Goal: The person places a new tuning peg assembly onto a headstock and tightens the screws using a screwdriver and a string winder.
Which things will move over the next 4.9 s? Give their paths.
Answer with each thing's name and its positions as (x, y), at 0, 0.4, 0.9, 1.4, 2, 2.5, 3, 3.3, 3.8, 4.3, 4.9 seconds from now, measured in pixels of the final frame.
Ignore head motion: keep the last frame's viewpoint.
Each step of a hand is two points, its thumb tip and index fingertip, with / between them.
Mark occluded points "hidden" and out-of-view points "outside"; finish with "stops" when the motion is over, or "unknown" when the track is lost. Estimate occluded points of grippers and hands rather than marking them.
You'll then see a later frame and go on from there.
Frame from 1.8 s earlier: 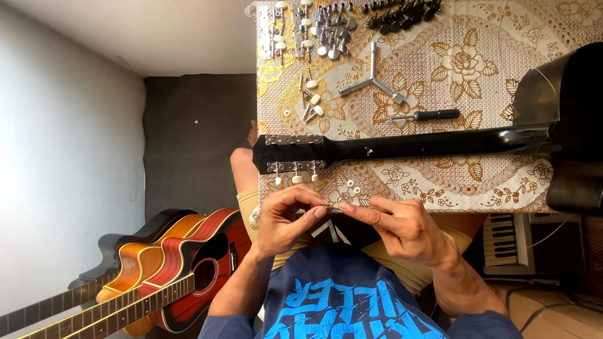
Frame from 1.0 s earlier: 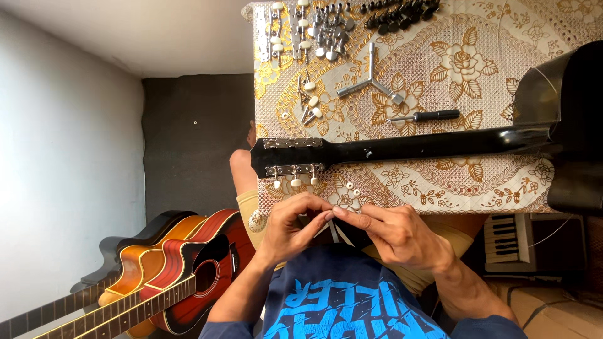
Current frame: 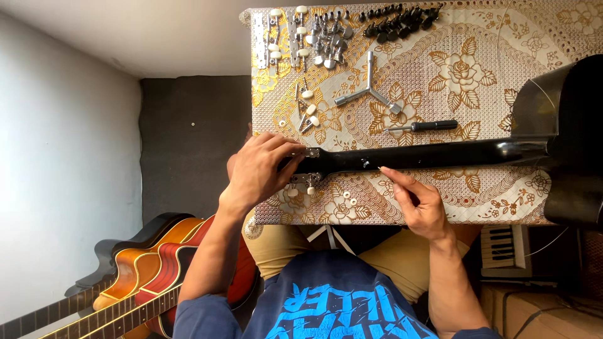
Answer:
small red-handled screwdriver: (388, 173) (390, 175) (388, 177) (375, 168) (319, 150) (313, 151) (316, 153) (319, 153) (323, 155) (324, 155) (329, 150)
left hand: (300, 159)/(303, 151) (302, 162)/(304, 156) (301, 160)/(302, 154) (302, 157)/(302, 152) (301, 158)/(300, 153) (301, 158)/(299, 153) (300, 161)/(297, 153) (307, 161)/(304, 152) (318, 158)/(314, 154) (293, 161)/(293, 148) (289, 162)/(292, 149)
right hand: (395, 189)/(380, 172) (398, 189)/(386, 173) (394, 189)/(382, 172) (390, 181)/(368, 165) (334, 145)/(338, 157) (327, 149)/(347, 161) (323, 155)/(329, 151) (316, 154)/(317, 145) (361, 145)/(321, 137) (318, 147)/(337, 146) (333, 154)/(339, 141)

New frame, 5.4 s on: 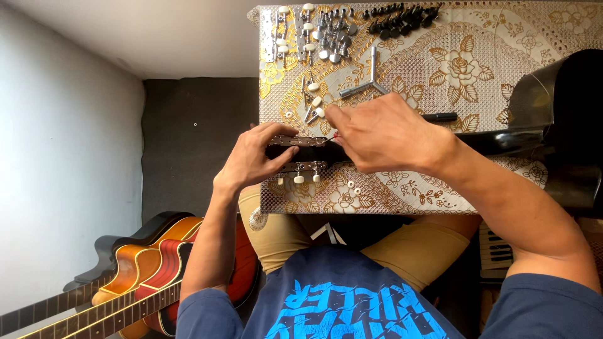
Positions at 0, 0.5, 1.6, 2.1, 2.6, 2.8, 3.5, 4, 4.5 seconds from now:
small red-handled screwdriver: (336, 135) (334, 135) (279, 133) (271, 135) (275, 134) (282, 123) (434, 154) (429, 155) (429, 155)
left hand: (295, 149)/(298, 135) (272, 136)/(278, 129) (270, 142)/(278, 130) (272, 144)/(276, 133) (273, 146)/(277, 133) (273, 143)/(278, 131) (281, 113)/(281, 109) (303, 98)/(309, 96) (302, 106)/(304, 104)
right hand: (337, 139)/(346, 129) (336, 133)/(341, 133) (283, 124)/(288, 129) (283, 121)/(281, 127) (271, 126)/(288, 117) (287, 113)/(295, 109) (420, 135)/(415, 143) stops

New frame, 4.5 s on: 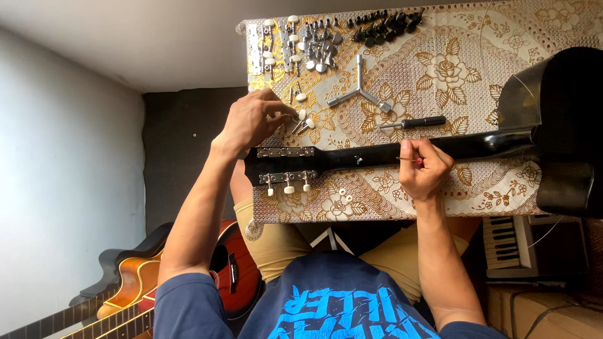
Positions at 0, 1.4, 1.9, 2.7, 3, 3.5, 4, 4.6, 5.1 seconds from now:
black acoustic guitar: (454, 147) (451, 147) (448, 147) (450, 147) (451, 149) (446, 153) (443, 154) (442, 154) (450, 143)
small red-handled screwdriver: (417, 161) (398, 160) (394, 163) (399, 167) (401, 170) (341, 132) (313, 121) (313, 125) (392, 127)
left hand: (289, 117)/(291, 116) (264, 154)/(268, 149) (260, 152)/(268, 146) (262, 151)/(270, 148) (259, 158)/(265, 158) (259, 165)/(268, 166) (257, 165)/(268, 163) (258, 167)/(267, 164) (253, 147)/(263, 148)
right hand: (407, 141)/(401, 148) (389, 146)/(390, 154) (384, 150)/(385, 148) (390, 151)/(388, 149) (390, 158)/(389, 153) (329, 125)/(326, 125) (310, 111)/(310, 112) (309, 121)/(316, 119) (371, 126)/(369, 128)

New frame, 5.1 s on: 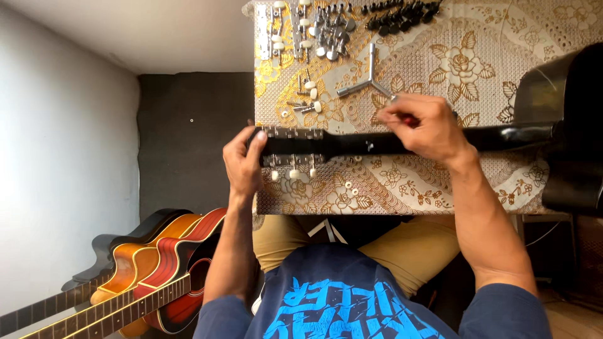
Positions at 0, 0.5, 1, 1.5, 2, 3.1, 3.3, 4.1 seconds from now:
small red-handled screwdriver: (405, 120) (448, 109) (370, 170) (365, 170) (384, 176) (399, 210) (400, 221) (346, 198)
tiny metal screw: hidden hidden hidden hidden (363, 163) (351, 186) (351, 197) (329, 197)
left hand: (261, 135)/(270, 136) (262, 108)/(268, 119) (265, 115)/(274, 116) (265, 127)/(275, 128) (266, 140)/(276, 137) (349, 190)/(351, 185) (352, 201)/(354, 198) (327, 198)/(326, 196)
right hand: (383, 118)/(381, 120) (448, 123)/(436, 111) (361, 165)/(357, 165) (355, 166)/(354, 165) (367, 164)/(364, 163) (355, 188)/(401, 139) (355, 201)/(400, 149) (371, 202)/(346, 195)

